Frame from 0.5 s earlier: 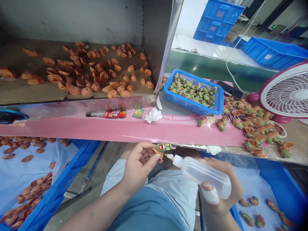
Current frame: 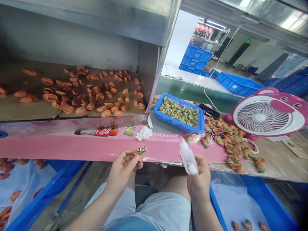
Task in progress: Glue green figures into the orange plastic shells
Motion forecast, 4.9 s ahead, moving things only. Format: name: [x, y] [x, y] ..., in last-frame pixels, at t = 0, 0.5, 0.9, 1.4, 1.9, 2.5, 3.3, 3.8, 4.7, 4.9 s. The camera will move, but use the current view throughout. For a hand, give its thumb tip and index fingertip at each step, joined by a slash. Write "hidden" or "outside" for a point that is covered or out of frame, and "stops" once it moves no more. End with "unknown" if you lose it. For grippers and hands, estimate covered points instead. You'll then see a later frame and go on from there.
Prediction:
green figure with orange shell: [140, 152] [146, 156] [156, 166] [157, 172] [157, 175] [157, 174] [156, 174] [156, 175] [154, 171] [151, 171]
clear plastic glue bottle: [188, 158] [180, 141] stops
left hand: [139, 155]/[137, 153] [143, 160]/[141, 157] [154, 172]/[151, 165] [153, 175]/[152, 170] [153, 175]/[153, 173] [154, 174]/[154, 173] [149, 176]/[152, 168] [148, 177]/[154, 167] [149, 179]/[149, 159] [154, 184]/[149, 157]
right hand: [188, 163]/[191, 156] [176, 146]/[183, 139] [165, 174]/[162, 158] [167, 180]/[165, 168] [167, 185]/[165, 173] [166, 184]/[166, 172] [167, 184]/[164, 174] [166, 185]/[164, 176] [160, 183]/[162, 172] [156, 183]/[158, 174]

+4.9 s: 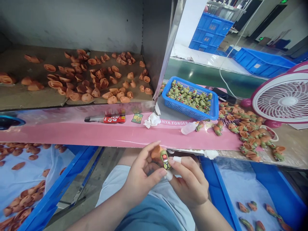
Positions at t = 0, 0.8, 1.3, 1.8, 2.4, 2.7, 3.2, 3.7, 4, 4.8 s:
green figure with orange shell: [162, 157] [128, 142] [141, 152] [150, 151] [154, 155] [152, 156] [146, 152] [150, 153] [150, 151] [148, 148]
crumpled white tissue: [153, 121] [147, 125] [154, 145] [165, 150] [168, 151] [164, 154] [173, 146] [163, 155] [161, 155] [175, 141]
left hand: [166, 170]/[160, 144] [135, 148]/[133, 131] [154, 164]/[147, 135] [163, 164]/[151, 138] [168, 168]/[159, 147] [165, 168]/[159, 148] [160, 166]/[151, 141] [164, 168]/[156, 142] [162, 163]/[158, 141] [161, 156]/[154, 137]
right hand: [167, 168]/[171, 160] [152, 126]/[147, 121] [154, 146]/[159, 140] [167, 148]/[167, 146] [174, 158]/[166, 148] [170, 160]/[157, 157] [177, 149]/[174, 139] [174, 163]/[159, 156] [170, 161]/[155, 154] [182, 146]/[174, 138]

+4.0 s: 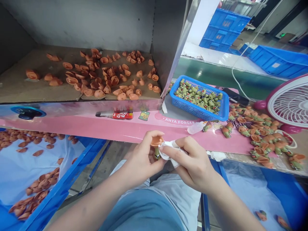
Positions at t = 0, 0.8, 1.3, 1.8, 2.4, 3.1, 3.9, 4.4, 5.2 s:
green figure with orange shell: [156, 146] [156, 142] [157, 143] [157, 143] [155, 142] [138, 144] [154, 160] [160, 170] [162, 172]
crumpled white tissue: [168, 150] [182, 138] [167, 147] [179, 138] [167, 142] [140, 120] stops
white-handled craft knife: [165, 108] [165, 108] [165, 108] [165, 108] [165, 108] [163, 106] [180, 158] [184, 168] [185, 169]
left hand: [168, 158]/[165, 137] [168, 151]/[161, 132] [170, 154]/[167, 135] [164, 151]/[164, 133] [164, 151]/[163, 134] [146, 153]/[140, 131] [159, 178]/[160, 148] [164, 192]/[169, 162] [166, 194]/[172, 164]
right hand: [176, 157]/[162, 149] [188, 144]/[181, 136] [176, 158]/[164, 147] [183, 142]/[177, 138] [175, 149]/[165, 141] [163, 105]/[166, 103] [183, 164]/[180, 158] [187, 173]/[184, 166] [189, 175]/[185, 167]

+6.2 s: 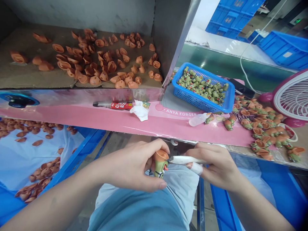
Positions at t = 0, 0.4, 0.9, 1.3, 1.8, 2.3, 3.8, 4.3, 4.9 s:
green figure with orange shell: [161, 163] [161, 163] [161, 163] [161, 163] [162, 163] [161, 163] [161, 164] [161, 158] [157, 140]
white-handled craft knife: [185, 160] [185, 160] [185, 160] [187, 159] [185, 160] [184, 160] [185, 161] [191, 140] [166, 117]
left hand: [165, 184]/[171, 159] [165, 185]/[170, 160] [164, 184]/[170, 162] [164, 185]/[169, 162] [164, 183]/[170, 161] [162, 182]/[171, 159] [161, 180]/[170, 163] [164, 178]/[169, 154] [169, 151]/[158, 127]
right hand: [189, 165]/[184, 159] [189, 165]/[184, 160] [187, 164]/[184, 160] [191, 163]/[187, 161] [189, 165]/[185, 160] [187, 164]/[182, 159] [187, 165]/[184, 164] [194, 146]/[189, 143] [171, 155]/[173, 143]

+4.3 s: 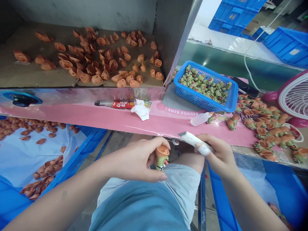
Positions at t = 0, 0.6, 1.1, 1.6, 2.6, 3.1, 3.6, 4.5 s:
green figure with orange shell: [162, 158] [158, 140] [160, 149] [167, 148] [235, 123] stops
clear plastic glue bottle: [200, 119] [200, 119] [200, 119] [200, 119] [200, 118] [198, 117] [210, 118] hidden
white-handled craft knife: [193, 140] [167, 116] stops
orange plastic shell: hidden hidden hidden hidden hidden hidden [139, 102] [166, 146]
left hand: [165, 178]/[171, 154] [170, 150]/[159, 127] [175, 163]/[163, 134] [178, 151]/[171, 137] [124, 84]/[125, 79] [129, 49]/[127, 44] [157, 106]/[156, 89] [169, 142]/[169, 144]
right hand: [196, 146]/[190, 143] [172, 155]/[175, 143] [170, 167]/[175, 158] [180, 164]/[189, 152] [192, 120]/[206, 111] [191, 120]/[197, 115] [204, 120]/[209, 116] unknown

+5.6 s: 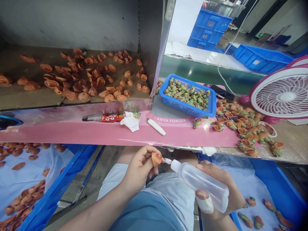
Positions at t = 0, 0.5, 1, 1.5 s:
clear plastic glue bottle: [201, 183] [195, 181] [191, 179] [188, 176]
right hand: [197, 188]/[202, 168] [190, 187]/[196, 168] [187, 185]/[192, 166] [184, 181]/[190, 163]

